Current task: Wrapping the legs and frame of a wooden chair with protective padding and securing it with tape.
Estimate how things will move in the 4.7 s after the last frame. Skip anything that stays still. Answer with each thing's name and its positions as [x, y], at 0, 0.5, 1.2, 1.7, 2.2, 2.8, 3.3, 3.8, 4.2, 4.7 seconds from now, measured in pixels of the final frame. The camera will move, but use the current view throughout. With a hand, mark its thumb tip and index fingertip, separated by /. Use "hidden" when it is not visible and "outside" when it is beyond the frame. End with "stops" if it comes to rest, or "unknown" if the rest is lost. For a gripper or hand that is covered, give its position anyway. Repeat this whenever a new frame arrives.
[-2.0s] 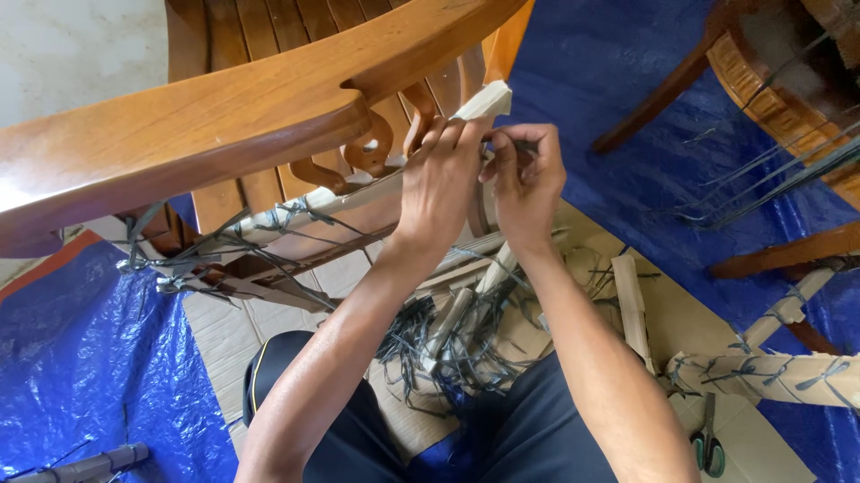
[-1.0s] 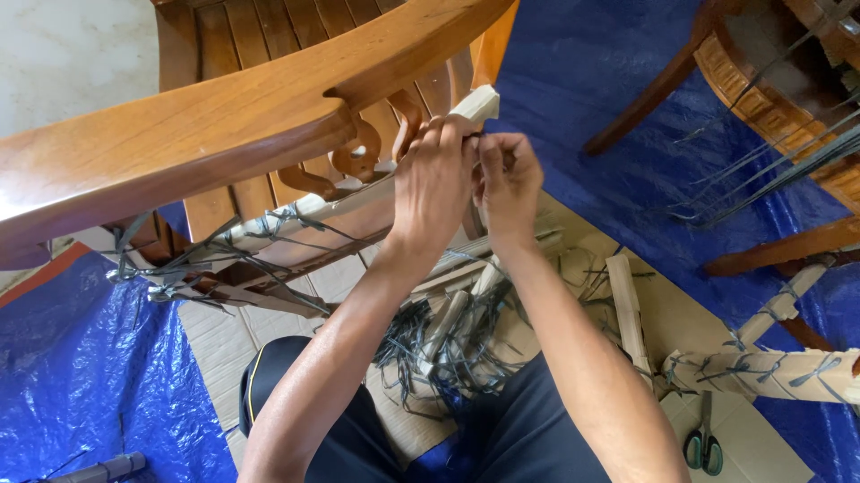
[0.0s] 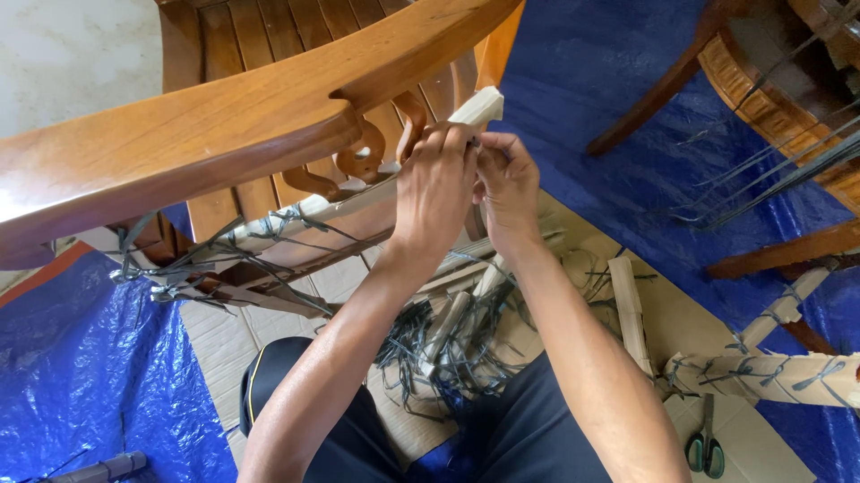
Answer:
gray plastic tying string: [474, 142] [475, 143] [473, 151] [486, 156] [497, 156] [489, 154] [480, 154] [469, 152] stops
left hand: [471, 147]/[466, 135] [470, 149]/[467, 139] [458, 154]/[468, 129] [456, 153]/[465, 129] [460, 151]/[462, 129] [462, 142]/[452, 130] [463, 147]/[448, 127] [474, 160]/[466, 127] [473, 161]/[462, 127] [472, 169]/[463, 125]
right hand: [477, 147]/[476, 144] [474, 146]/[475, 144] [474, 144]/[479, 150] [471, 151]/[476, 150] [480, 142]/[470, 149] [481, 141]/[471, 155] [474, 144]/[473, 164] [488, 138]/[479, 152] [489, 137]/[481, 152] [505, 134]/[498, 138]

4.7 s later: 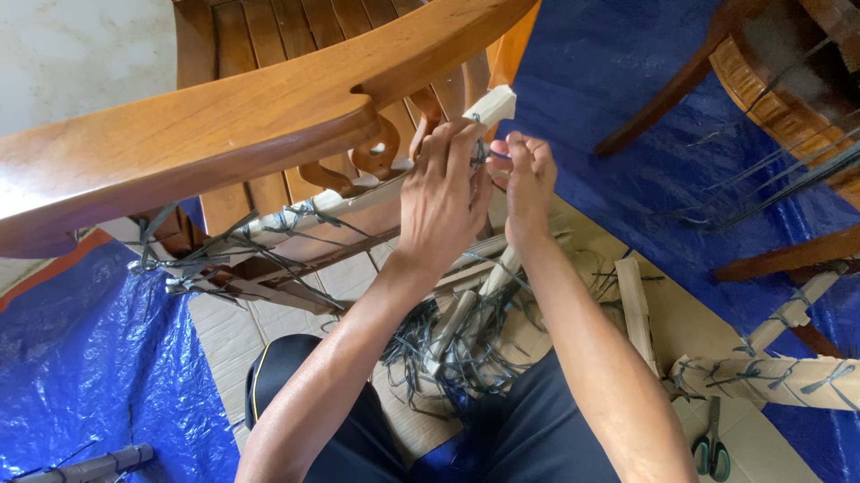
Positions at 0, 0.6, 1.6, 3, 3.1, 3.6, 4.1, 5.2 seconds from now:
gray plastic tying string: [484, 153] [483, 155] [482, 154] [459, 147] stops
left hand: [483, 168]/[475, 124] [481, 166]/[473, 123] [480, 167]/[474, 125] [451, 291]/[446, 271] [426, 306]/[427, 294] [460, 296]/[456, 273] [462, 273]/[463, 258] [486, 251]/[510, 240]
right hand: [515, 134]/[508, 139] [517, 137]/[510, 139] [521, 140]/[511, 143] [577, 161]/[565, 162] [588, 169]/[576, 166] [533, 218]/[538, 219] [488, 221]/[495, 214] [574, 146]/[572, 152]

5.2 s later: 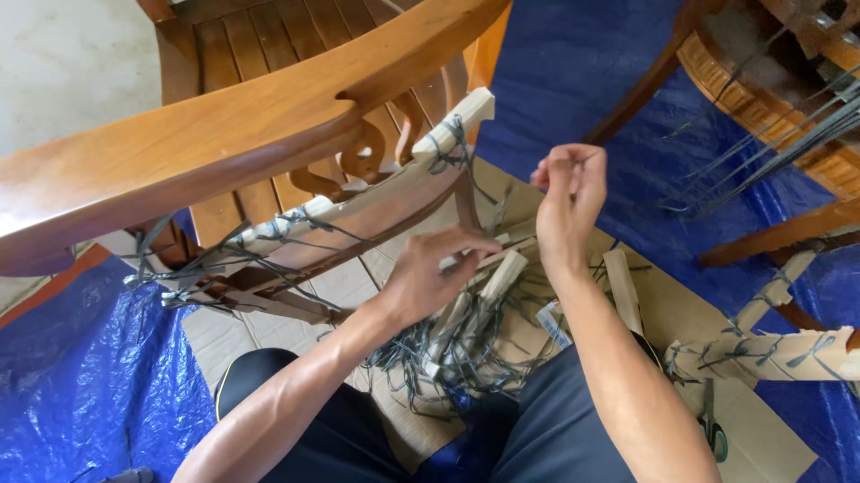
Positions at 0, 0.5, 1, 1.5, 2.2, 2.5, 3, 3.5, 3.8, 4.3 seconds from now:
gray plastic tying string: hidden [444, 108] [560, 120] [500, 168] [502, 137] [503, 124] [499, 121] [453, 82] [468, 96] [476, 89]
left hand: [476, 257]/[498, 245] [470, 215]/[480, 179] [464, 209]/[464, 162] [480, 177]/[470, 117] [503, 119]/[436, 109] [505, 118]/[435, 105] [499, 123]/[434, 111] [469, 106]/[447, 67] [465, 97]/[437, 44] [468, 96]/[459, 44]
right hand: [555, 152]/[554, 157] [478, 200]/[467, 196] [544, 171]/[539, 175] [487, 169]/[487, 177] [473, 116]/[437, 120] [480, 125]/[449, 122] [465, 125]/[448, 142] [454, 140]/[452, 141] [461, 148]/[460, 149] [485, 128]/[485, 127]

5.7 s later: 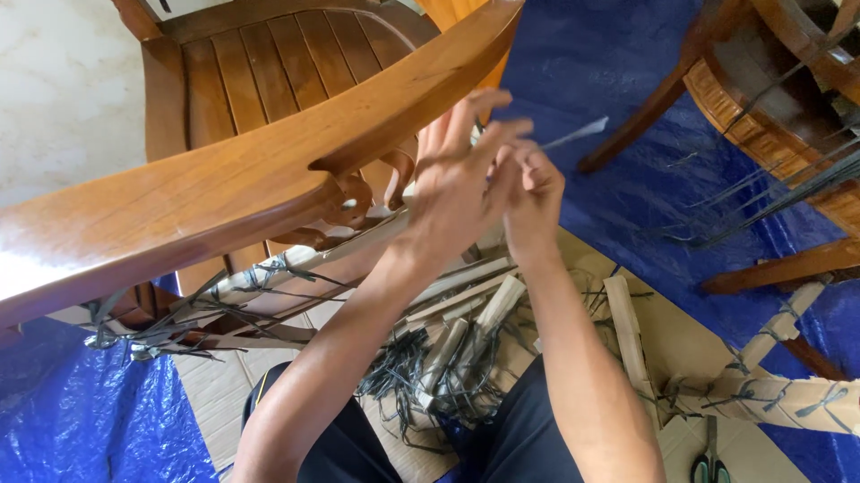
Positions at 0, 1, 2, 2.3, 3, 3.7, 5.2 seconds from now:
gray plastic tying string: [544, 146] [515, 184] [515, 181] [514, 180] [494, 176] [479, 153] [496, 150]
left hand: [513, 157]/[518, 126] [498, 155]/[479, 145] [499, 153]/[487, 147] [491, 141]/[480, 141] [463, 134]/[460, 119] [461, 136]/[461, 116] [495, 158]/[502, 146]
right hand: [502, 153]/[495, 162] [494, 152]/[504, 159] [494, 155]/[506, 161] [494, 155]/[505, 159] [481, 169]/[481, 177] [489, 167]/[490, 169] [489, 157]/[482, 160]

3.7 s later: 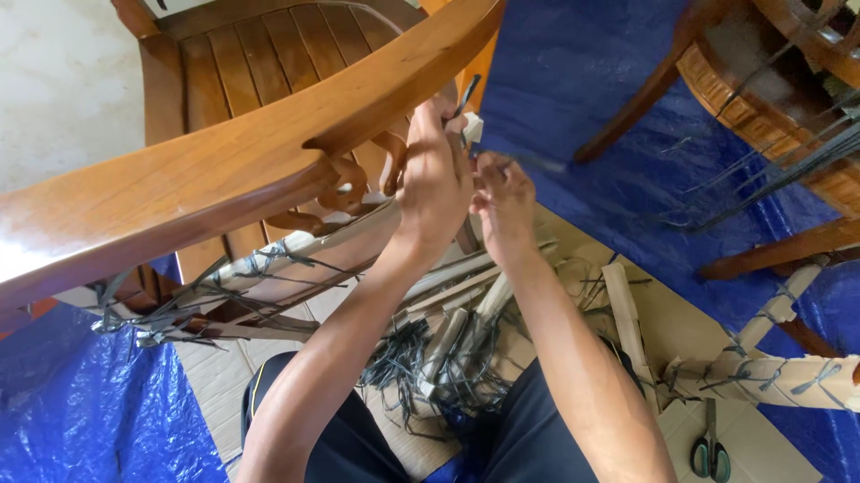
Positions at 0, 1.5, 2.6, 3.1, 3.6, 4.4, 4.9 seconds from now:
gray plastic tying string: [470, 148] [487, 143] [503, 132] [505, 133] [503, 140] [485, 163] [477, 164]
left hand: [451, 131]/[450, 110] [486, 152]/[492, 139] [461, 151]/[470, 129] [469, 150]/[469, 138] [465, 154]/[463, 140] [470, 149]/[461, 140] [455, 155]/[466, 130]
right hand: [481, 161]/[482, 163] [480, 151]/[473, 154] [488, 140]/[481, 147] [487, 143]/[480, 143] [477, 148]/[480, 145] [466, 141]/[482, 146] [471, 144]/[484, 142]

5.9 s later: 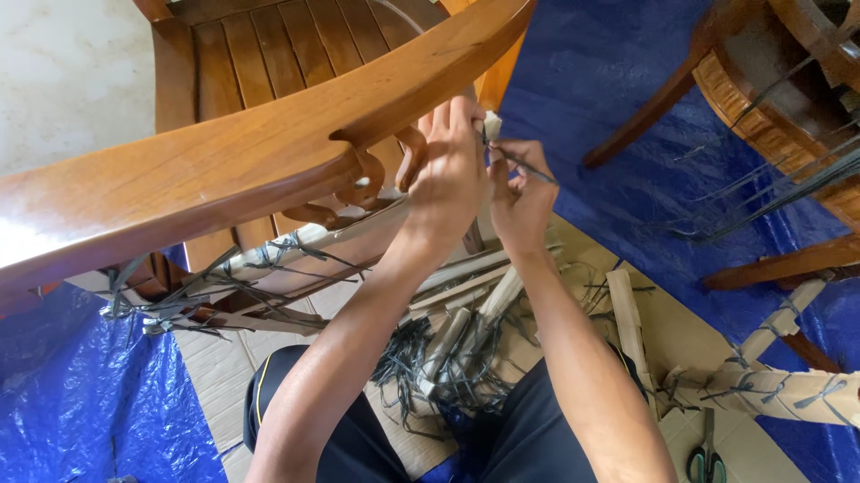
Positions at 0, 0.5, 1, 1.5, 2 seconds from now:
gray plastic tying string: [505, 154] [514, 154] [510, 178] [512, 179] [485, 145]
left hand: [485, 147]/[476, 116] [481, 113]/[472, 99] [485, 116]/[474, 95] [487, 111]/[456, 82] [504, 160]/[490, 117]
right hand: [494, 152]/[491, 148] [533, 137]/[526, 138] [555, 143]/[544, 148] [558, 144]/[543, 146] [559, 149]/[545, 150]

